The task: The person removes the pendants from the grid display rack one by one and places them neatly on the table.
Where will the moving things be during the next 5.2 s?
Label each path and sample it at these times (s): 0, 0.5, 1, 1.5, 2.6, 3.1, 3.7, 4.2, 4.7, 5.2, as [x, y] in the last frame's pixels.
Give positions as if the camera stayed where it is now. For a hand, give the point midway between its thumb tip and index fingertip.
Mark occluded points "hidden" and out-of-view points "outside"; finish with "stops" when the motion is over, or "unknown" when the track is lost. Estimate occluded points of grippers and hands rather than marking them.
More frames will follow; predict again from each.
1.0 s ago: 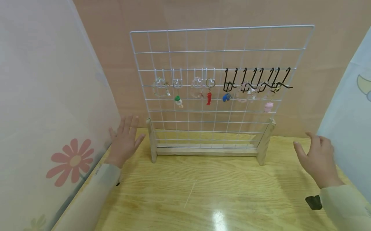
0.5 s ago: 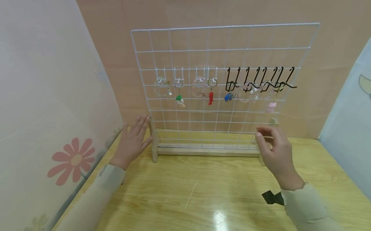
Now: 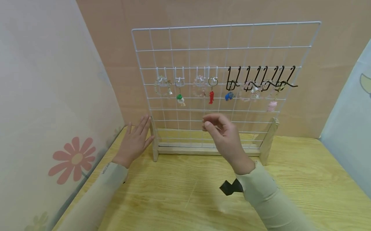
clear bead bracelet with white charm: [163, 87] [163, 87] [163, 87] [163, 88] [159, 90] [157, 89] [173, 108] [178, 136] [173, 154] [170, 167]
right hand: [207, 122] [177, 107] [171, 95] [167, 93] [162, 85] [160, 85] [176, 106] [178, 133] [176, 153] [172, 165]

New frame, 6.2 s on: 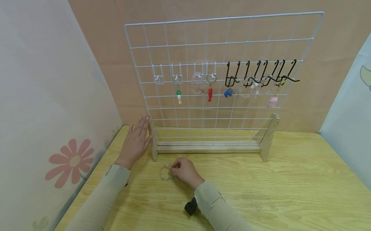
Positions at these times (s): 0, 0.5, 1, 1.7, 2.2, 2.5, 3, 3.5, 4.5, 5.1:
green and white figure keychain: [179, 94] [179, 94] [179, 94] [179, 94] [179, 94] [178, 93] [174, 97] [176, 98] [178, 109] [180, 135]
right hand: [172, 172] [174, 167] [176, 151] [185, 107] [181, 91] [178, 89] [177, 84] [178, 85] [178, 96] [181, 125]

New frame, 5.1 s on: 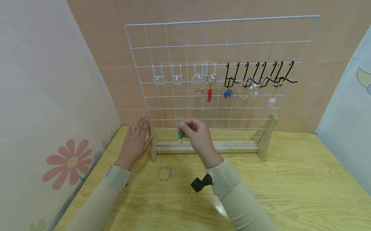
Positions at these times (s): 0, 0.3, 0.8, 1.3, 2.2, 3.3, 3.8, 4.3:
green and white figure keychain: [180, 135] [183, 149] [185, 164] [183, 171] stops
right hand: [181, 125] [185, 139] [186, 155] [184, 163] [184, 163] [187, 152] [195, 127] [202, 99]

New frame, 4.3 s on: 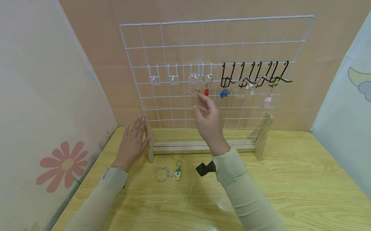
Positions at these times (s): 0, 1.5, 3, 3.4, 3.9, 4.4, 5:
pink bead bracelet with charm: [194, 84] [190, 86] [190, 108] [191, 127] [190, 147] [192, 163] [193, 168]
right hand: [198, 99] [193, 85] [190, 103] [192, 122] [192, 146] [193, 164] [196, 166]

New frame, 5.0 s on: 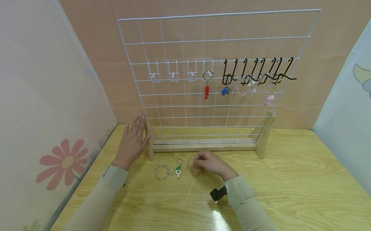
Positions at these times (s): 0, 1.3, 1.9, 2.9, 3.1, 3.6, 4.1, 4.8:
red figure keychain: [207, 91] [207, 91] [207, 91] [207, 91] [206, 89] [201, 95] [198, 92] [202, 97]
right hand: [197, 164] [200, 160] [205, 132] [212, 90] [210, 87] [208, 83] stops

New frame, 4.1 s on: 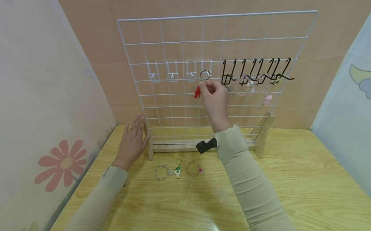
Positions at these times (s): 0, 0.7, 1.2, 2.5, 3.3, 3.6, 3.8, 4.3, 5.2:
red figure keychain: [198, 92] [201, 97] [203, 99] [209, 134] [211, 159] [211, 166] [210, 168] [207, 170] [207, 171]
right hand: [203, 83] [205, 83] [208, 85] [211, 124] [210, 153] [210, 160] [209, 164] [209, 165] [212, 160]

